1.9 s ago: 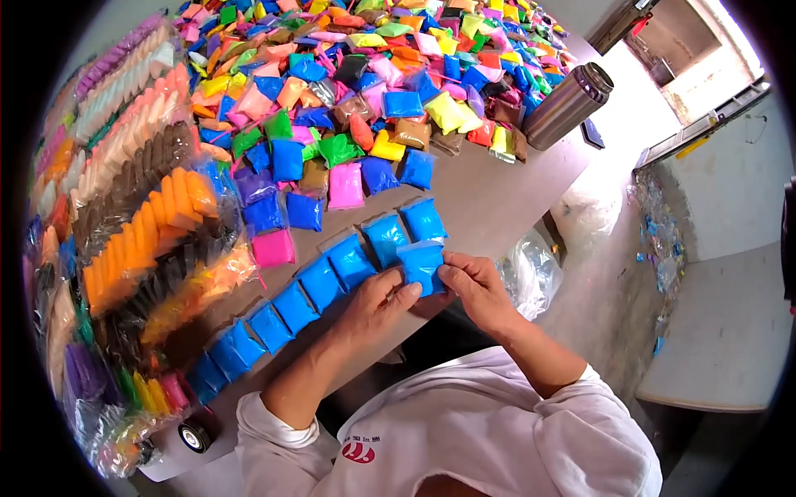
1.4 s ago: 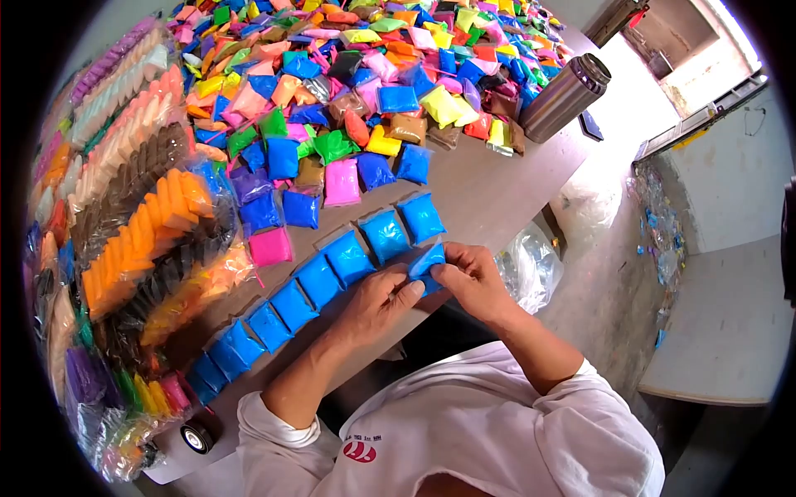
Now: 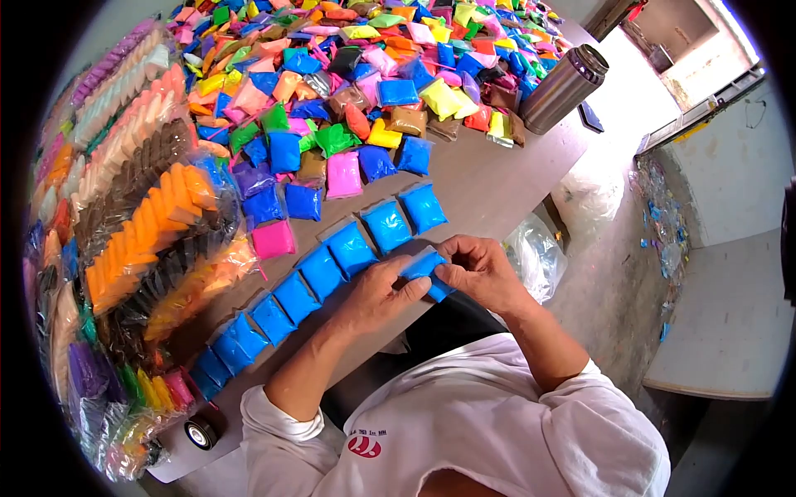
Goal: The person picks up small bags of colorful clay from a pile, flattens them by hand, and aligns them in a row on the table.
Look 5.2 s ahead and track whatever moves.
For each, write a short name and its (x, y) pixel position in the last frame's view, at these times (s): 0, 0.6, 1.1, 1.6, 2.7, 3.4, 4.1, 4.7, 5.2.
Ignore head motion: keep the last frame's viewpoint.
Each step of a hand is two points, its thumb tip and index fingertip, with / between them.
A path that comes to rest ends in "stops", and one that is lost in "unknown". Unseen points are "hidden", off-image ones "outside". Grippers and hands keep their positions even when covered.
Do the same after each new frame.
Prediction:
small blue clay bag: (427, 272) (429, 269) (428, 273) (462, 189) (443, 195) stops
left hand: (428, 283)/(430, 263) (425, 275)/(424, 249) (430, 284)/(425, 266) (428, 290)/(421, 288) (428, 295)/(421, 292) (427, 303)/(427, 296) (435, 293)/(433, 283) (437, 294)/(435, 282) (432, 305)/(433, 291)
right hand: (438, 270)/(431, 265) (438, 281)/(432, 269) (441, 281)/(435, 278) (468, 191)/(466, 192) (423, 215)/(436, 191) (351, 261)/(347, 231) (286, 314)/(277, 293) (241, 352)/(219, 337) (231, 369)/(229, 360)

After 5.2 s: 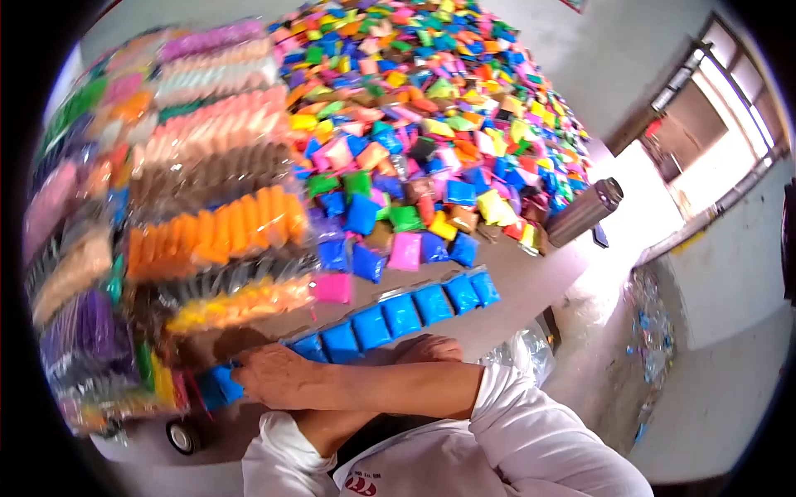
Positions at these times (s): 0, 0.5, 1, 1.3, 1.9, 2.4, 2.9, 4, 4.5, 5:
small blue clay bag: hidden hidden (563, 199) (563, 199) hidden hidden hidden (515, 163) (499, 228) (519, 253)
left hand: (462, 370)/(463, 360) (464, 366)/(460, 361) (505, 366)/(498, 364) (513, 346)/(506, 346) (512, 353)/(503, 354) (504, 362)/(496, 364) (505, 362)/(497, 362) (508, 357)/(498, 358) (508, 354)/(498, 355) (503, 328)/(494, 342)
right hand: (257, 388)/(256, 379) (471, 251)/(473, 245) (523, 251)/(512, 257) (520, 252)/(512, 255) (535, 200)/(547, 184) (530, 192)/(537, 188) (530, 201)/(536, 199) (526, 180)/(532, 170) (515, 228)/(516, 228) (523, 257)/(523, 256)

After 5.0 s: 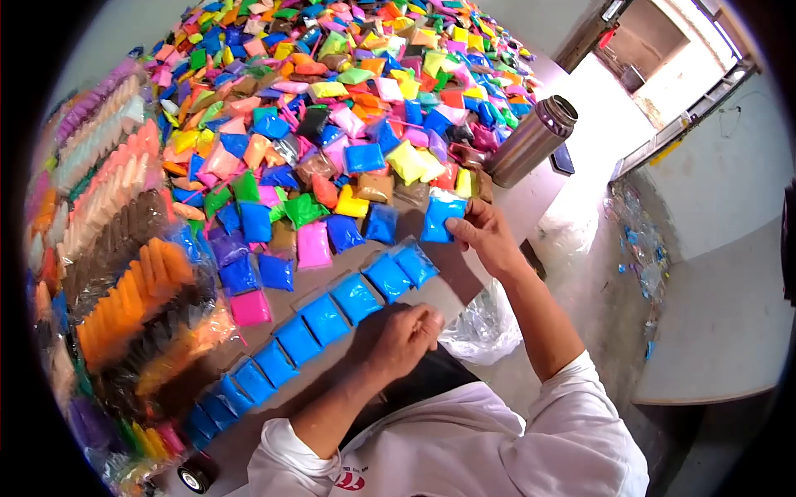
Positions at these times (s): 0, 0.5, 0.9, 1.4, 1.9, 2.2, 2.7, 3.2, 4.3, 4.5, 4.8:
small blue clay bag: (443, 219) (443, 305) (448, 307) (468, 282) (441, 244) (439, 245) (432, 247) (410, 265) stops
left hand: (438, 316)/(435, 330) (446, 323)/(443, 327) (449, 324)/(444, 331) (452, 331)/(436, 336) (452, 334)/(435, 338) (452, 335)/(437, 340) (452, 336)/(438, 340) (449, 339)/(441, 343) stops
right hand: (448, 223)/(450, 220) (452, 315)/(443, 309) (453, 313)/(442, 309) (466, 288)/(458, 278) (448, 248)/(452, 235) (446, 249)/(454, 236) (421, 263)/(434, 244) (395, 274)/(403, 258) (302, 348)/(297, 331) (270, 375)/(257, 358) (261, 390)/(240, 374)

